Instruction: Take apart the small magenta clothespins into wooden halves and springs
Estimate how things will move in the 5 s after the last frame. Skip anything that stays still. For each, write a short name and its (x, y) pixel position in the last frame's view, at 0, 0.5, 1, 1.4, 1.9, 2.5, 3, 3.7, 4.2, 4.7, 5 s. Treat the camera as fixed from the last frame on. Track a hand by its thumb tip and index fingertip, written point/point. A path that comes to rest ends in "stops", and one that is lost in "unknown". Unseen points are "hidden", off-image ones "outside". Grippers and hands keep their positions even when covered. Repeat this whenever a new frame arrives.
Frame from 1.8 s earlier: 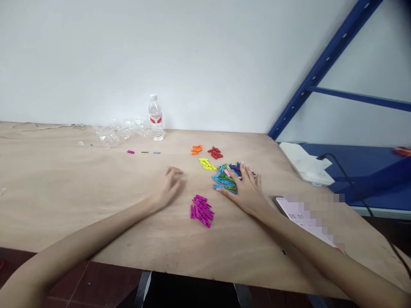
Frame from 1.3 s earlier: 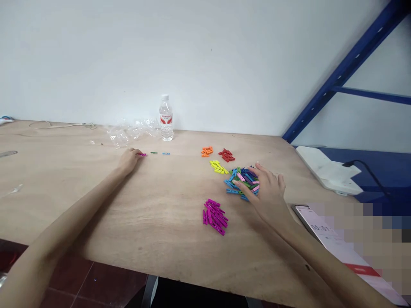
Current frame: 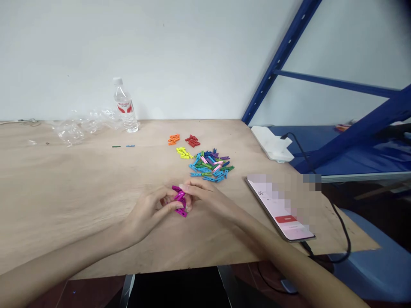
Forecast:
small magenta clothespin: (180, 198) (173, 194) (173, 190) (171, 190) (174, 193) (178, 200) (179, 195) (177, 190) (176, 195) (174, 191) (171, 191)
left hand: (181, 202)/(181, 203) (174, 203)/(174, 204) (169, 197)/(170, 203) (168, 192)/(171, 195) (167, 196)/(173, 194) (168, 202)/(179, 202) (170, 199)/(176, 195) (174, 200)/(174, 203) (179, 206)/(182, 209) (174, 197)/(175, 199) (172, 198)/(171, 196)
right hand: (182, 183)/(186, 200) (176, 192)/(170, 195) (182, 193)/(172, 193) (179, 195)/(170, 191) (177, 195)/(172, 198) (180, 210)/(182, 198) (181, 195)/(181, 191) (179, 192)/(175, 186) (175, 200)/(175, 196) (180, 192)/(179, 194) (182, 195)/(184, 202)

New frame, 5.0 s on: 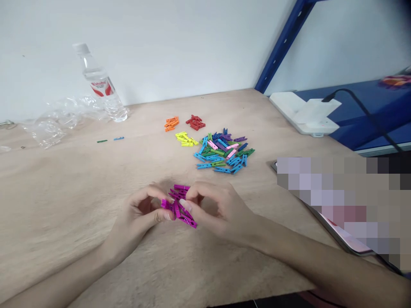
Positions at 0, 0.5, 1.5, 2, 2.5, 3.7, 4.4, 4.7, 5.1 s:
small magenta clothespin: (166, 204) (174, 213) (179, 215) (178, 209) (179, 206) (174, 192) (179, 195) (183, 200) (184, 205)
left hand: (172, 208)/(169, 206) (179, 214)/(174, 215) (176, 220)/(184, 216) (175, 213)/(181, 212) (175, 211)/(182, 207) (167, 194)/(179, 192) (179, 201)/(186, 198) (175, 202)/(180, 219) (176, 204)/(182, 226)
right hand: (185, 203)/(190, 213) (184, 214)/(188, 225) (188, 218)/(175, 202) (185, 214)/(174, 208) (184, 213)/(176, 204) (179, 194)/(171, 185) (184, 191)/(184, 193) (184, 201)/(181, 199) (189, 202)/(185, 204)

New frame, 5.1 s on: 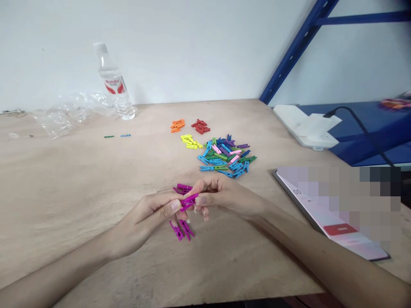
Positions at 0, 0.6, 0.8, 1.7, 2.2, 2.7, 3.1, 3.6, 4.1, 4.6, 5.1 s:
small magenta clothespin: (189, 202) (184, 192) (182, 187) (186, 198) (186, 204) (189, 212) (188, 210) (170, 177) (167, 177) (165, 180) (163, 178)
left hand: (181, 200)/(185, 222) (177, 191)/(181, 202) (174, 187)/(176, 201) (177, 196)/(174, 213) (175, 205)/(181, 215) (178, 212)/(180, 219) (178, 205)/(183, 215) (162, 183)/(167, 183) (163, 182)/(169, 178) (161, 181)/(164, 177) (183, 203)/(187, 201)
right hand: (193, 200)/(189, 201) (187, 198)/(181, 192) (186, 203)/(177, 190) (187, 200)/(184, 198) (187, 203)/(185, 209) (187, 216)/(189, 218) (183, 219)/(193, 219) (193, 208)/(192, 208) (194, 186)/(192, 187) (181, 182)/(180, 182) (171, 170)/(171, 172)

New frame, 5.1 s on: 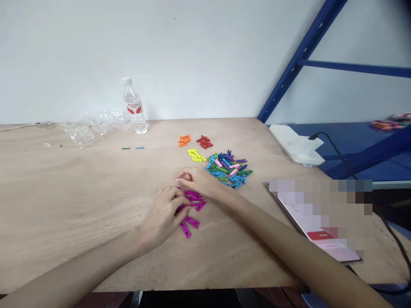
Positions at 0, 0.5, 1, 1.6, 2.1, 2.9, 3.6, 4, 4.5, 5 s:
small magenta clothespin: (173, 186) (172, 185) (161, 179) (153, 174) stops
small magenta clothespin: hidden hidden hidden hidden (189, 215) (180, 217) stops
small magenta clothespin: (170, 205) (170, 205) (161, 190) (160, 191) (190, 192) stops
bunch of magenta clothespins: (192, 206) (190, 204) (190, 204) (184, 209) (213, 212) (203, 204) stops
left hand: (190, 208)/(193, 206) (173, 189)/(176, 180) (165, 178)/(167, 177) (167, 192)/(165, 183) (189, 204)/(193, 206) (186, 200)/(189, 199) (179, 196)/(183, 198) (186, 203)/(187, 203) (188, 204)/(186, 207) (189, 205)/(184, 211)
right hand: (180, 180)/(179, 181) (185, 182)/(178, 182) (193, 186)/(189, 186) (188, 259)/(176, 210) (216, 231)/(205, 212) (186, 205)/(185, 190) (192, 198)/(187, 195) (191, 198)/(183, 189) (189, 199)/(187, 206) (188, 199)/(189, 203)

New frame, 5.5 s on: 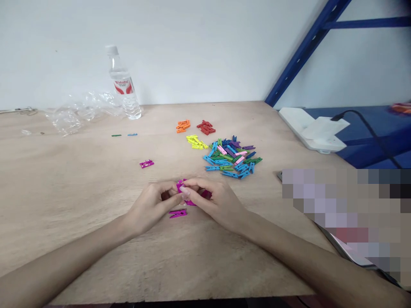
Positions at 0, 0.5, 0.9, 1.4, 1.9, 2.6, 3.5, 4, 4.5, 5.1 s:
small magenta clothespin: (180, 186) (181, 186) (176, 189) (174, 188) (176, 188) (169, 176) (128, 207) stops
small magenta clothespin: (178, 213) (178, 213) (178, 213) (178, 213) (178, 213) (178, 213) (178, 213) (188, 214) (192, 204) (189, 211)
left hand: (186, 193)/(182, 204) (185, 192)/(176, 203) (182, 193)/(175, 199) (179, 190)/(182, 190) (184, 191)/(179, 198) (181, 178)/(177, 190) (129, 200)/(121, 207) (186, 214)/(190, 223) (193, 212)/(196, 212) (194, 215)/(183, 218)
right hand: (187, 189)/(180, 190) (187, 187)/(184, 192) (185, 190)/(180, 188) (186, 194)/(179, 193) (187, 191)/(182, 190) (197, 175)/(195, 185) (165, 194)/(171, 196) (194, 222)/(188, 208) (199, 204)/(192, 207) (195, 213)/(191, 213)

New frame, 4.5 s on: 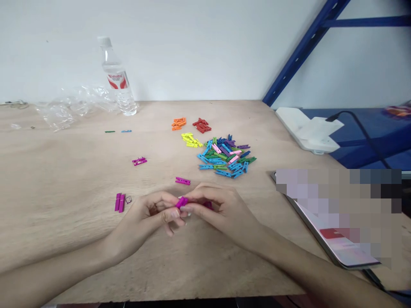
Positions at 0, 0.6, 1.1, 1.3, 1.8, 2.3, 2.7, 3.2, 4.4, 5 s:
small magenta clothespin: (182, 203) (179, 210) (175, 207) (174, 208) (180, 205) (182, 209) (182, 204) (183, 213) (187, 206) (187, 213)
left hand: (182, 210)/(185, 210) (184, 214)/(173, 216) (177, 211)/(170, 208) (171, 206)/(167, 210) (173, 209)/(183, 204) (173, 209)/(178, 214) (163, 208)/(169, 206) (172, 211)/(174, 224) (176, 212)/(176, 218) (177, 216)/(178, 222)
right hand: (188, 203)/(182, 206) (184, 211)/(181, 211) (189, 204)/(180, 200) (182, 223)/(177, 203) (189, 206)/(181, 205) (187, 209)/(180, 206) (189, 205)/(183, 206) (182, 215)/(170, 201) (181, 216)/(191, 201) (186, 228)/(188, 212)

